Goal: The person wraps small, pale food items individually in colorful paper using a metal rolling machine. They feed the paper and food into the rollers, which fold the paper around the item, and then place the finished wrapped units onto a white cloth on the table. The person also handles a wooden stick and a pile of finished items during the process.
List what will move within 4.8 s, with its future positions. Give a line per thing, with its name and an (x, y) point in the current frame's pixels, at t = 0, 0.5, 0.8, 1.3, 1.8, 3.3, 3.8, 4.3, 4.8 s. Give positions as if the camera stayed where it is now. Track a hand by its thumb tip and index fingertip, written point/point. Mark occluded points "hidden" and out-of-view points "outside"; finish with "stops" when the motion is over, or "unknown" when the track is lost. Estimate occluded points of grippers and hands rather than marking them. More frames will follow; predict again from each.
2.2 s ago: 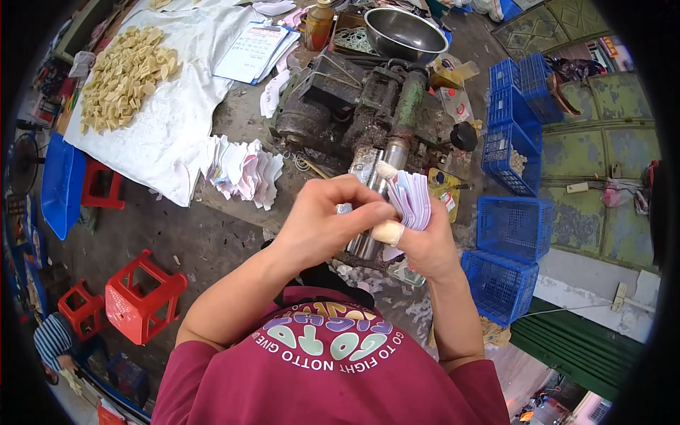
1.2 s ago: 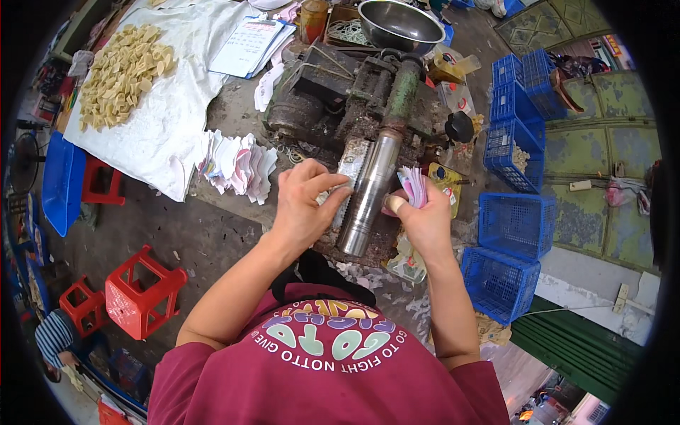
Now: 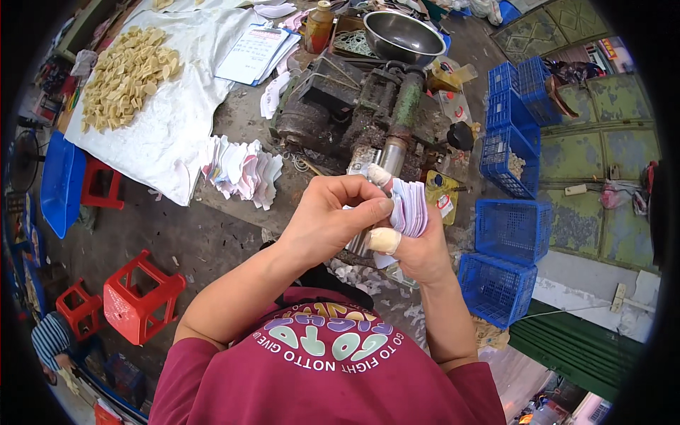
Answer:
stack of pastel paper strips: (409, 207) (432, 212) (455, 209) (411, 192) (435, 192) (429, 198) (434, 192) (427, 198) (427, 214)
blue paper strip: hidden (407, 227) (404, 224) (361, 193) (208, 156) hidden hidden hidden hidden
teal paper strip: hidden hidden hidden hidden hidden (400, 211) (261, 145) hidden hidden
left hand: (388, 205)/(388, 207) (397, 214)/(398, 214) (395, 215)/(400, 212) (350, 194)/(350, 184) (200, 155)/(200, 153) (350, 197)/(352, 186) (235, 138)/(233, 138) (282, 185)/(283, 174) (400, 222)/(400, 224)
right hand: (372, 237)/(376, 182) (411, 234)/(396, 193) (429, 217)/(431, 182) (396, 204)/(402, 183) (418, 195)/(410, 184) (408, 208)/(413, 184) (410, 199)/(420, 178) (402, 215)/(399, 193) (410, 251)/(389, 191)

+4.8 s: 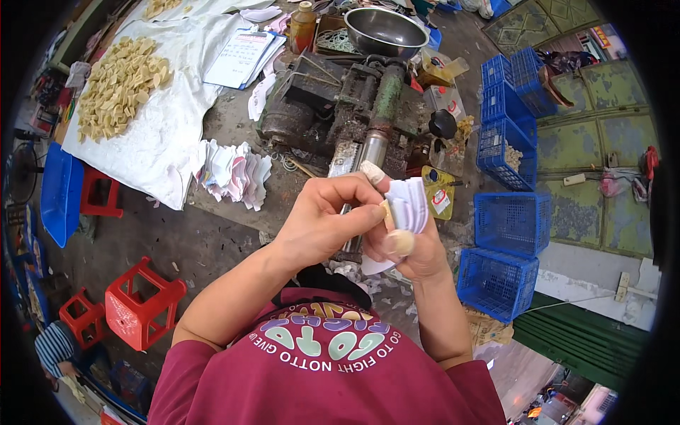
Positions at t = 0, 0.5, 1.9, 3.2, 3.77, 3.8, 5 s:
stack of pastel paper strips: (408, 205) (443, 199) (390, 205) (439, 200) (416, 182) (419, 181) (415, 207)
blue paper strip: hidden hidden hidden (394, 222) (330, 187) (315, 178) hidden
left hand: (380, 214)/(381, 216) (366, 206)/(367, 193) (382, 214)/(376, 217) (382, 215)/(385, 209) (300, 168)/(299, 165) (287, 162)/(286, 161) (366, 209)/(368, 214)
right hand: (391, 243)/(370, 183) (411, 211)/(416, 185) (354, 235)/(363, 175) (408, 216)/(407, 176) (390, 190)/(402, 168) (391, 189)/(403, 169) (396, 226)/(386, 181)

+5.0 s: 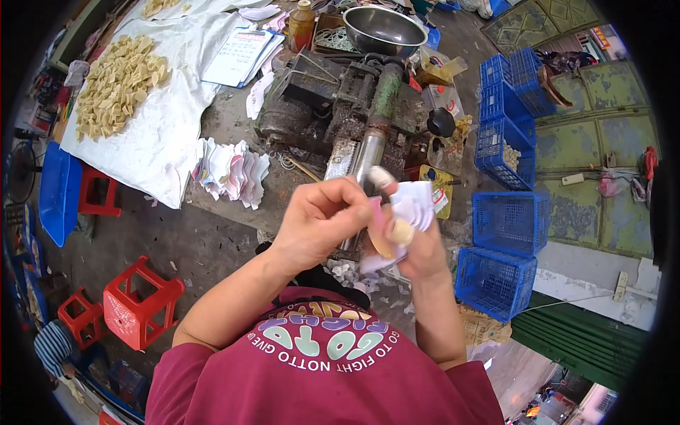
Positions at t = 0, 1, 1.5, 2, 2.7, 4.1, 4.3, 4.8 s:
stack of pastel paper strips: (413, 205) (427, 179) (401, 192) (421, 194) (400, 178) (392, 209) (463, 194) (406, 182)
pink and orange paper strip: (379, 231) (275, 152) hidden hidden hidden hidden hidden hidden
pink and yellow paper strip: hidden hidden hidden (378, 214) (344, 184) hidden hidden hidden
blue paper strip: hidden hidden hidden hidden hidden (380, 216) (367, 204) (379, 203)
left hand: (363, 206)/(365, 212) (245, 146)/(246, 144) (253, 188)/(253, 178) (358, 194)/(363, 197) (331, 183)/(332, 173) (379, 215)/(374, 217) (360, 201)/(359, 204) (333, 191)/(333, 182)
right hand: (394, 224)/(384, 179) (404, 180)/(409, 167) (383, 216)/(376, 209) (397, 215)/(391, 187) (381, 191)/(391, 165) (356, 231)/(369, 172) (432, 198)/(438, 173) (386, 194)/(392, 175)

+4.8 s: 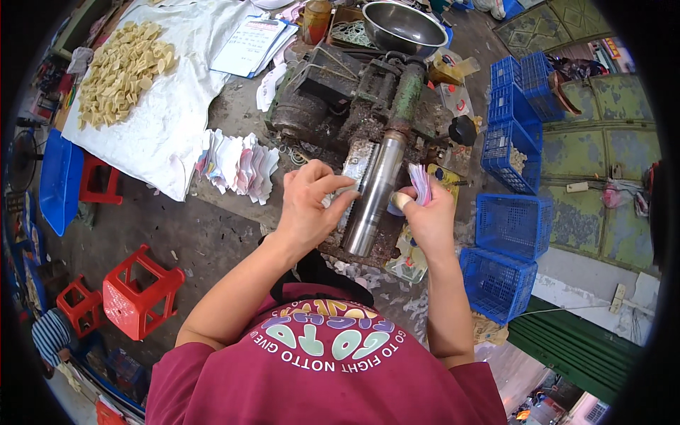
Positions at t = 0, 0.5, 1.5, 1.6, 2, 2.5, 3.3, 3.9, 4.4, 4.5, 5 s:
stack of pastel paper strips: (420, 185) (430, 186) (462, 205) (477, 204) (425, 195) (432, 186) (432, 212) (454, 210) (414, 181) (420, 181) (425, 181)
blue paper strip: (393, 206) (212, 139) hidden hidden hidden hidden hidden hidden hidden hidden hidden
purple and pink paper strip: hidden hidden (404, 214) (401, 216) (395, 204) (224, 135) hidden hidden hidden hidden hidden
pink and lilac paper strip: hidden hidden hidden hidden hidden hidden (385, 218) (404, 223) (358, 187) (351, 191) hidden
left hand: (346, 192)/(347, 182) (209, 151)/(208, 148) (379, 198)/(380, 201) (374, 202)/(375, 200) (345, 192)/(346, 180) (211, 136)/(211, 138) (370, 200)/(372, 204) (405, 221)/(400, 224) (347, 185)/(347, 177) (336, 177)/(335, 174) (227, 182)/(228, 171)
right hand: (399, 197)/(406, 177) (419, 190)/(409, 185) (431, 204)/(432, 175) (446, 207)/(449, 181) (404, 203)/(411, 179) (418, 190)/(414, 182) (400, 232)/(398, 207) (416, 225)/(413, 188) (397, 196)/(405, 171) (405, 195)/(414, 170) (399, 189)/(427, 161)

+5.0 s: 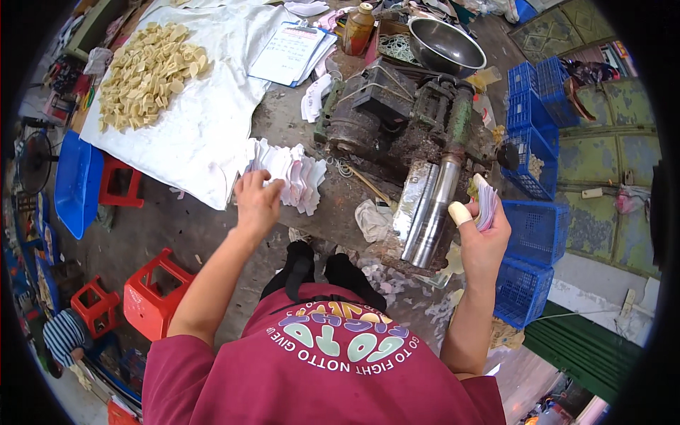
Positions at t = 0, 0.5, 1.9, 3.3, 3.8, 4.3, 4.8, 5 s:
stack of pastel paper strips: (487, 206) (338, 218) (279, 104) (272, 103) stops
pale pink paper strip: (216, 178) (216, 178) (216, 178) (222, 154) (250, 142) (275, 156) hidden hidden
left hand: (276, 193)/(277, 182) (324, 194)/(339, 188) (280, 101)/(286, 97) (216, 147)/(215, 146) (238, 141)/(237, 139) (218, 170)/(214, 170) (322, 109)/(342, 86) (348, 110)/(370, 88)
right hand: (456, 208)/(477, 182) (334, 240)/(347, 179) (442, 211)/(476, 187) (427, 237)/(465, 232) (271, 161)/(273, 153) (285, 160)/(288, 154) (285, 164)/(289, 154) (305, 170)/(308, 164)

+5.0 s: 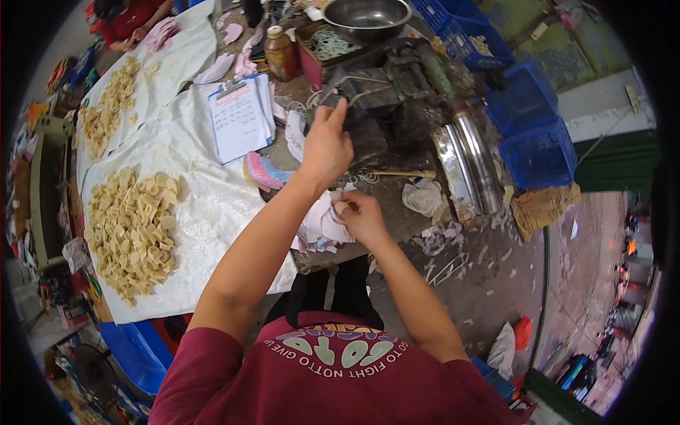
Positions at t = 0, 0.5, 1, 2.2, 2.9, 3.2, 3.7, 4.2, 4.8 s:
wooden stick with padded tip: (405, 173) (404, 175) (404, 190) (435, 193) (428, 183) (429, 185) (426, 178) (422, 168) (422, 172)
left hand: (342, 132)/(344, 101) (342, 135)/(344, 108) (336, 138)/(343, 114) (391, 201)/(388, 199) (385, 196)/(379, 192) (380, 188)/(378, 201) (375, 183)/(374, 179) (378, 180)/(372, 180) (381, 181)/(380, 198)
right hand: (340, 204)/(337, 197) (399, 168)/(395, 179) (408, 178)/(403, 185) (431, 188)/(416, 180) (418, 175)/(409, 164) (429, 188)/(419, 164) (421, 171)/(412, 160) (419, 161)/(410, 151) (419, 163)/(408, 155)

